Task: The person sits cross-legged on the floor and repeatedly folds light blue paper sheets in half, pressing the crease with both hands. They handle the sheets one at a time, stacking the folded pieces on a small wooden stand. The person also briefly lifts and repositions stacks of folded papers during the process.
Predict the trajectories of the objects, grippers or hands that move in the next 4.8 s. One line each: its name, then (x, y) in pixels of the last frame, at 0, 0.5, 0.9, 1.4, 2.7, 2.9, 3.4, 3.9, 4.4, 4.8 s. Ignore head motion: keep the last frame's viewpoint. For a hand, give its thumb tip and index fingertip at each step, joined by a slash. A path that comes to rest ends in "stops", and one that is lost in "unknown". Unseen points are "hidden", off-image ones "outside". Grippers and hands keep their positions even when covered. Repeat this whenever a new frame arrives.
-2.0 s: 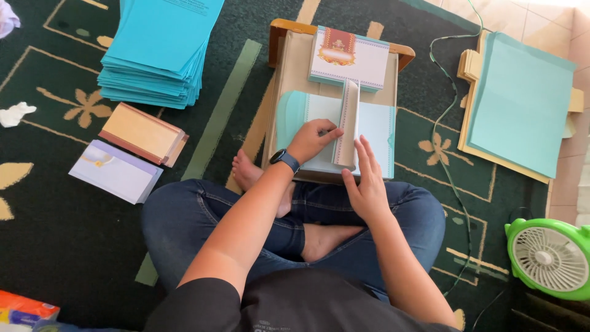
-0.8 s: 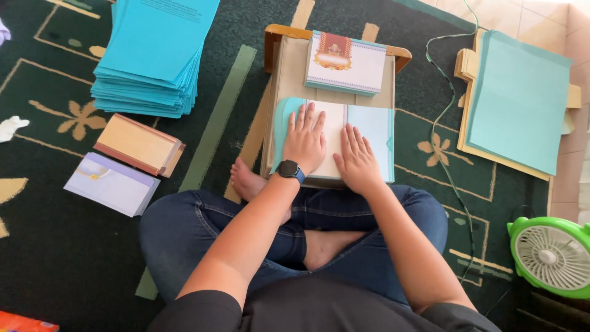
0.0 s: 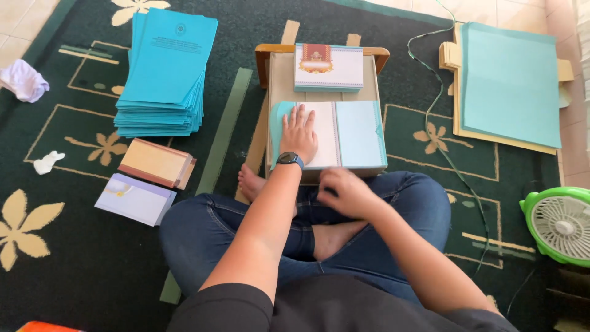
light blue printed envelope sheet: (318, 135) (320, 130) (317, 129) (338, 122) (304, 142) (308, 140) (306, 141) (306, 142) (301, 141) (301, 142)
left hand: (312, 132)/(314, 112) (312, 129)/(314, 111) (326, 137)/(343, 130) (325, 109)/(315, 99) (308, 138)/(308, 120) (306, 138)/(311, 127) (313, 140)/(325, 139) (315, 144)/(329, 142) (309, 142)/(318, 141) (311, 138)/(304, 119)
right hand: (317, 197)/(322, 193) (316, 209)/(319, 228) (350, 195)/(360, 216) (371, 158)/(384, 142) (335, 165)/(323, 146) (347, 149)/(336, 139) (342, 151)/(332, 140) (373, 135)/(357, 126) (342, 143)/(326, 142) (327, 152)/(315, 135)

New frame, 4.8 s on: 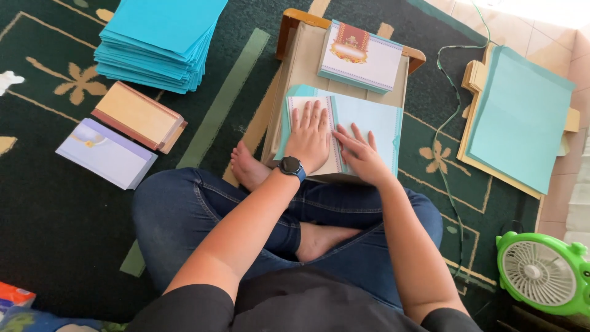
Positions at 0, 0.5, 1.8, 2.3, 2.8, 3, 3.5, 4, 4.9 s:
light blue printed envelope sheet: (315, 135) (313, 134) (366, 55) stops
left hand: (328, 134)/(325, 110) (324, 133)/(324, 109) (352, 81)/(345, 53) (349, 77)/(341, 61) (346, 69)/(331, 48) (344, 74)/(351, 56) (357, 148)/(366, 130) (364, 153)/(362, 127) (355, 111)/(351, 105)
right hand: (342, 153)/(333, 132) (338, 163)/(332, 140) (389, 74)/(398, 68) (376, 85)/(396, 68) (378, 124)/(387, 117) (357, 150)/(372, 141) (358, 152)/(366, 141) (391, 148)/(403, 141) (371, 149)/(361, 134)

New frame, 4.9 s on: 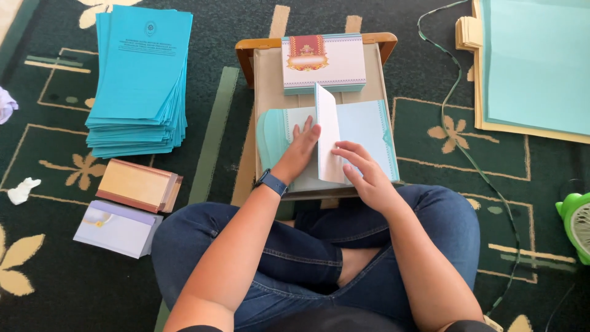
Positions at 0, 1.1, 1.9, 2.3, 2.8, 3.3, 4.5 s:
light blue printed envelope sheet: (326, 136) (317, 148) (318, 148) (313, 148) (321, 162) (309, 122) (304, 151)
left hand: (319, 128)/(320, 120) (323, 148)/(321, 124) (315, 143)/(318, 123) (310, 144)/(316, 121) (321, 134)/(320, 133) (284, 128)/(273, 109) (312, 147)/(314, 125)
right hand: (344, 165)/(331, 151) (335, 142)/(328, 119) (335, 131)/(326, 111) (339, 163)/(340, 148) (340, 158)/(337, 149) (340, 143)/(345, 125) (336, 174)/(323, 150)

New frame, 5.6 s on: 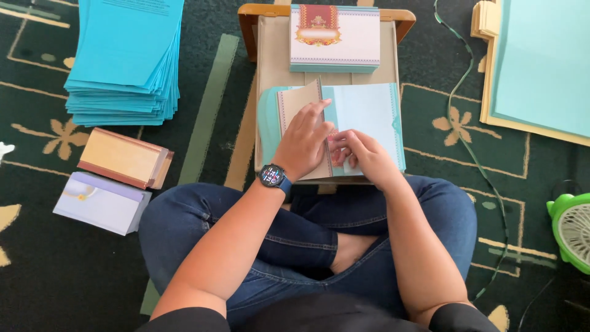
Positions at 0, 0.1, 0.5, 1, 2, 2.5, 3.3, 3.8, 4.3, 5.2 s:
light blue printed envelope sheet: (308, 131) (305, 132) (292, 137) (290, 143) (332, 123) (332, 24) (334, 34) stops
light blue printed envelope sheet: (366, 117) (366, 117) (366, 117) (366, 117) (366, 117) (366, 117) (338, 130) (321, 129) (324, 129) (319, 132)
left hand: (320, 130)/(331, 129) (318, 130)/(332, 115) (315, 129)/(314, 103) (310, 129)/(301, 100) (297, 115)/(309, 118) (322, 135)/(320, 116) (351, 159)/(348, 131) (322, 120)/(317, 87) (324, 129)/(324, 105) (306, 130)/(308, 95)
right hand: (347, 132)/(329, 139) (341, 138)/(333, 138) (331, 145)/(316, 122) (322, 148)/(324, 120) (376, 136)/(402, 103) (379, 30)/(380, 25) (388, 142)/(402, 131) (345, 159)/(341, 137) (343, 109)/(335, 85) (341, 153)/(350, 150)

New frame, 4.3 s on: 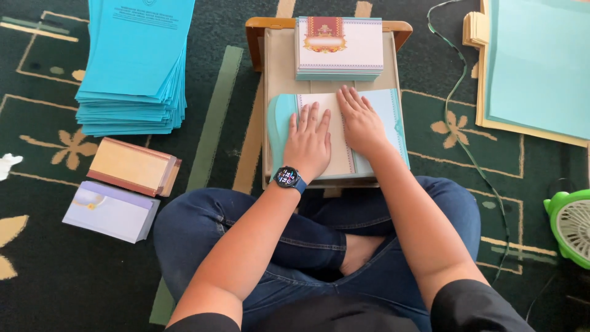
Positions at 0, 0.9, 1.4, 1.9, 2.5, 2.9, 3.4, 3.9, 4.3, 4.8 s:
light blue printed envelope sheet: (329, 134) (328, 134) (306, 87) (318, 134) (317, 137) (316, 136) (319, 135) (316, 134) (313, 137) (313, 138)
left hand: (329, 134)/(329, 111) (312, 135)/(314, 102) (287, 97)/(276, 98) (324, 132)/(325, 113) (325, 136)/(325, 113) (323, 137)/(321, 111) (334, 144)/(343, 137) (329, 139)/(340, 135) (319, 134)/(313, 110) (319, 137)/(310, 107)
right hand: (346, 116)/(338, 93) (346, 157)/(354, 154) (362, 133)/(394, 102) (354, 153)/(351, 135) (337, 136)/(327, 113) (346, 153)/(332, 130) (374, 133)/(364, 127) (367, 137)/(353, 135) (343, 149)/(333, 139) (328, 143)/(324, 116)

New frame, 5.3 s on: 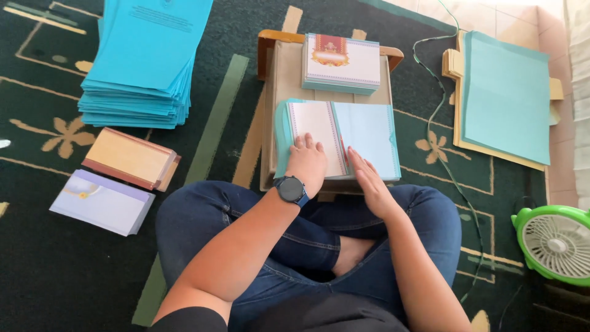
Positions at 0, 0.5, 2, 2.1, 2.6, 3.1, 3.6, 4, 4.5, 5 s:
light blue printed envelope sheet: (316, 139) (381, 122) (345, 57) stops
light blue printed envelope sheet: (366, 136) (366, 136) (343, 135) (349, 136) (333, 132) (330, 137) (331, 137) (328, 134) (313, 135) (333, 120)
left hand: (319, 169)/(318, 146) (340, 130)/(341, 128) (356, 159)/(353, 133) (352, 153)/(353, 134) (321, 108)/(319, 96) (332, 142)/(333, 120) (331, 140)/(326, 117) (337, 145)/(339, 127) (331, 147)/(346, 136) (326, 97)/(319, 85)
right hand: (357, 172)/(348, 152) (397, 129)/(401, 116) (384, 139)/(396, 130) (390, 132)/(380, 126) (351, 163)/(345, 143) (335, 134)/(340, 112) (334, 122)/(340, 102) (381, 137)/(378, 118) (400, 136)/(399, 120) (363, 135)/(367, 116)

